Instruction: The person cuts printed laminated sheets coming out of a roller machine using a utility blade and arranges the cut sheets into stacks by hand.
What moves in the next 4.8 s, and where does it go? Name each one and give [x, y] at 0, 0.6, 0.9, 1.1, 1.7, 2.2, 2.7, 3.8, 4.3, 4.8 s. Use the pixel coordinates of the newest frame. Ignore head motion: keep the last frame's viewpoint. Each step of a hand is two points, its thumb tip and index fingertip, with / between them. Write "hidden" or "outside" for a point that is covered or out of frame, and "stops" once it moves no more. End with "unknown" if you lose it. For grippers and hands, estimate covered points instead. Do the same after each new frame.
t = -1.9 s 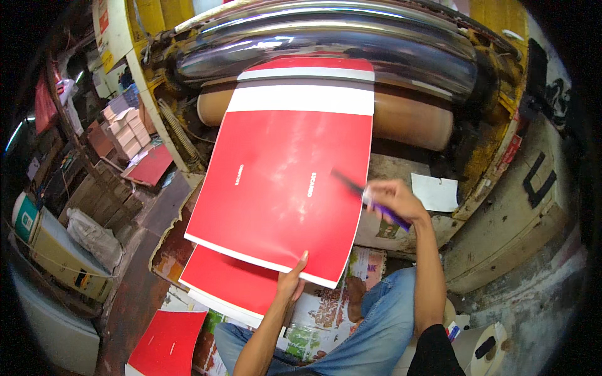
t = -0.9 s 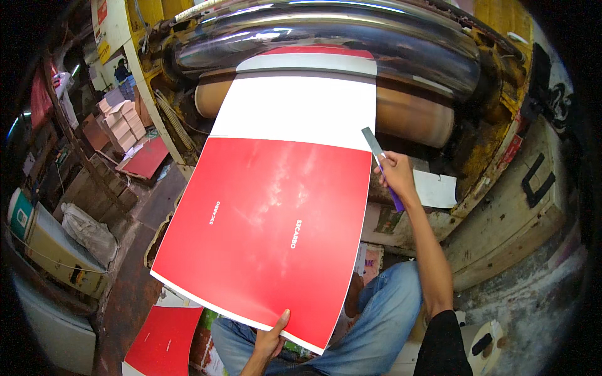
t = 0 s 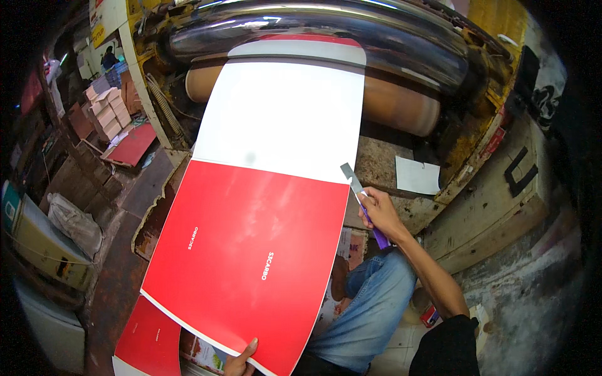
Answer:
purple-handled utility knife: [365, 205] [351, 201] [290, 255] [270, 325] outside outside outside outside [202, 364] [415, 338]
long red-and-white laminated sheet: [266, 193] [242, 257] [201, 319] [186, 339] outside outside outside outside stops
red printed laminated sheet: [149, 338] [149, 338] [149, 338] [149, 338] [149, 338] [149, 338] [149, 338] outside [190, 289] [301, 231]
left hand: [257, 341]/[248, 327] [210, 375]/[202, 361] outside outside outside outside outside outside outside [141, 247]/[139, 250]
right hand: [361, 193]/[357, 194] [354, 198]/[357, 186] [286, 267]/[285, 251] [280, 323]/[258, 308] outside outside outside outside [176, 362]/[178, 341] [396, 331]/[400, 309]

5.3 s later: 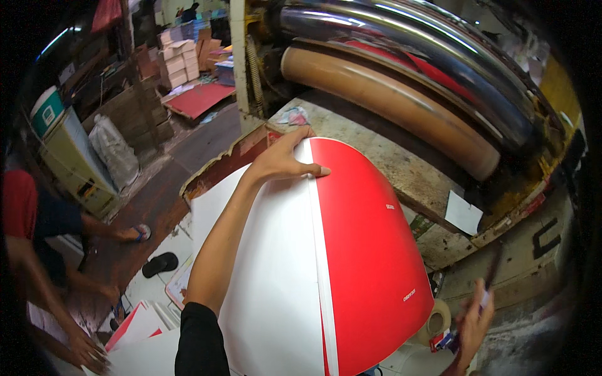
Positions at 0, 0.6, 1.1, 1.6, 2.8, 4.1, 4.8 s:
purple-handled utility knife: [478, 303] [332, 200] [327, 194] [321, 189] [425, 184] [361, 270] [308, 261]
red printed laminated sheet: [372, 254] [394, 246] [394, 238] [393, 234] [366, 235] [304, 239] [339, 165]
red printed laminated sheet with white back: [273, 277] [259, 260] [264, 246] [264, 246] [258, 252] [149, 306] [220, 274]
left hand: [326, 174]/[315, 145] [282, 174]/[285, 161] [291, 169]/[284, 157] [289, 171]/[282, 158] [278, 174]/[272, 162] [73, 220]/[68, 214] [148, 155]/[127, 149]
right hand: [473, 291]/[475, 284] [329, 186]/[326, 190] [318, 178]/[317, 186] [313, 175]/[313, 185] [420, 193]/[423, 195] [355, 266]/[367, 262] [310, 246]/[293, 266]

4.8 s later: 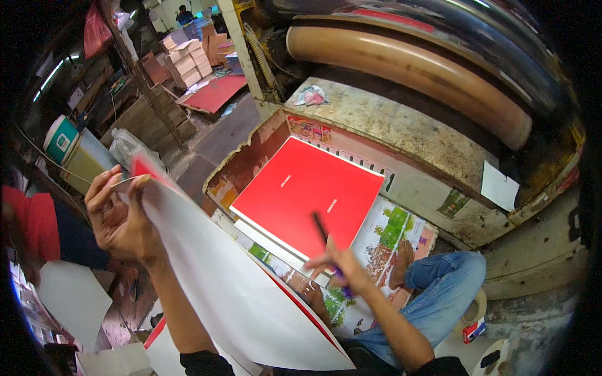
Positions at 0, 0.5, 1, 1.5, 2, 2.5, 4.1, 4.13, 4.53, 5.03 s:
purple-handled utility knife: [332, 256] [387, 251] [517, 260] [505, 283] [512, 289] [430, 169] [477, 181] [483, 183] [498, 246] [485, 206]
red printed laminated sheet with white back: [230, 282] [200, 215] [203, 269] [292, 247] [314, 240] [311, 227] [389, 207] [386, 211] [411, 262] [412, 225]
red printed laminated sheet with white back: [301, 305] [301, 238] [422, 265] [435, 255] [445, 251] [439, 237] [493, 205] [490, 197] [469, 178] [410, 325]
left hand: [137, 178]/[116, 177] [127, 60]/[127, 60] [106, 183]/[114, 180] [249, 183]/[250, 156] [380, 161]/[366, 145] [374, 130]/[366, 110] [373, 34]/[359, 28] [404, 43]/[390, 37] [408, 135]/[395, 88] [342, 243]/[345, 240]
right hand: [333, 241]/[318, 260] [358, 268]/[351, 268] [505, 265]/[508, 264] [490, 290]/[493, 289] [507, 286]/[513, 288] [437, 161]/[427, 156] [472, 201]/[453, 215] [488, 204]/[466, 214] [481, 264]/[484, 258] [477, 213]/[480, 211]

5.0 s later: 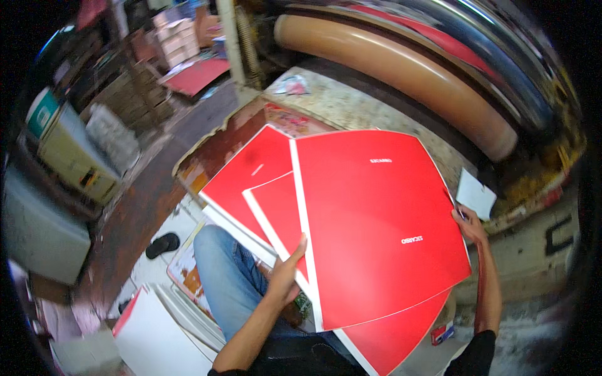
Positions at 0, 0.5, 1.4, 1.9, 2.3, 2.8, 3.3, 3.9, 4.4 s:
purple-handled utility knife: [460, 211] [482, 200] [429, 163] [309, 251] [311, 248] [300, 255] [305, 294] [358, 276] [367, 228]
red printed laminated sheet: [249, 177] [249, 177] [249, 177] [249, 177] [310, 185] [307, 183] [323, 242] [277, 300] [226, 343]
red printed laminated sheet with white back: [381, 226] [378, 225] [265, 166] [248, 153] [235, 157] [219, 147] [281, 210] [259, 230] [188, 291]
red printed laminated sheet with white back: [376, 329] [389, 338] [265, 166] [248, 153] [235, 157] [219, 147] [298, 252] [266, 294] [205, 347]
left hand: [304, 241]/[309, 237] [311, 258]/[295, 228] [229, 226]/[232, 213] [227, 233]/[226, 212] [218, 237]/[223, 217] [194, 235]/[200, 218] [241, 247]/[235, 242] [191, 273]/[189, 265] [145, 353]/[141, 349]
right hand: [451, 218]/[454, 215] [475, 209]/[477, 197] [421, 171]/[420, 184] [301, 259]/[312, 238] [305, 251]/[309, 244] [302, 259]/[305, 249] [304, 299]/[303, 285] [355, 282]/[349, 279] [357, 224]/[372, 231]

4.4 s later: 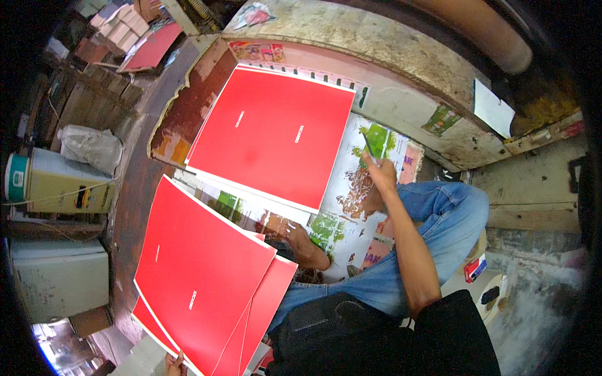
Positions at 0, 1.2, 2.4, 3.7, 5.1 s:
purple-handled utility knife: [374, 158] [274, 233] [282, 229] [277, 224] [331, 183]
red printed laminated sheet: [249, 315] [228, 362] [219, 372] [191, 310] [279, 134]
red printed laminated sheet with white back: [198, 273] [194, 260] [166, 248] [205, 268] [271, 131]
red printed laminated sheet with white back: [230, 324] [226, 357] [223, 363] [189, 299] [279, 132]
left hand: [178, 353]/[173, 350] [163, 358]/[150, 346] [159, 373]/[142, 361] [161, 342]/[151, 333] [247, 180]/[263, 176]
right hand: [362, 157]/[380, 160] [256, 267]/[253, 244] [258, 261]/[259, 247] [268, 260]/[265, 241] [330, 162]/[324, 159]

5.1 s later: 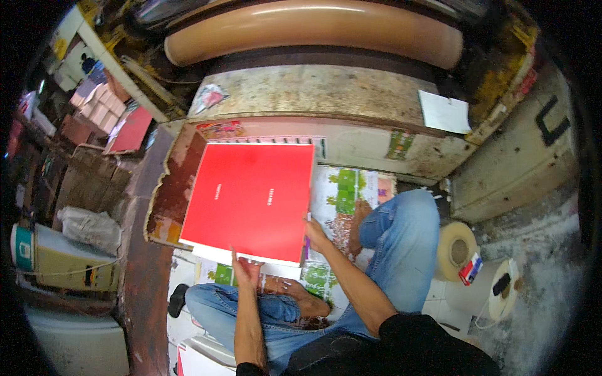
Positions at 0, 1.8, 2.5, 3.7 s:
purple-handled utility knife: [308, 235] [463, 250] stops
red printed laminated sheet with white back: [249, 200] [261, 189] stops
right hand: [300, 217]/[295, 216] [456, 279]/[485, 256] [461, 267]/[491, 245] [574, 223]/[582, 192]

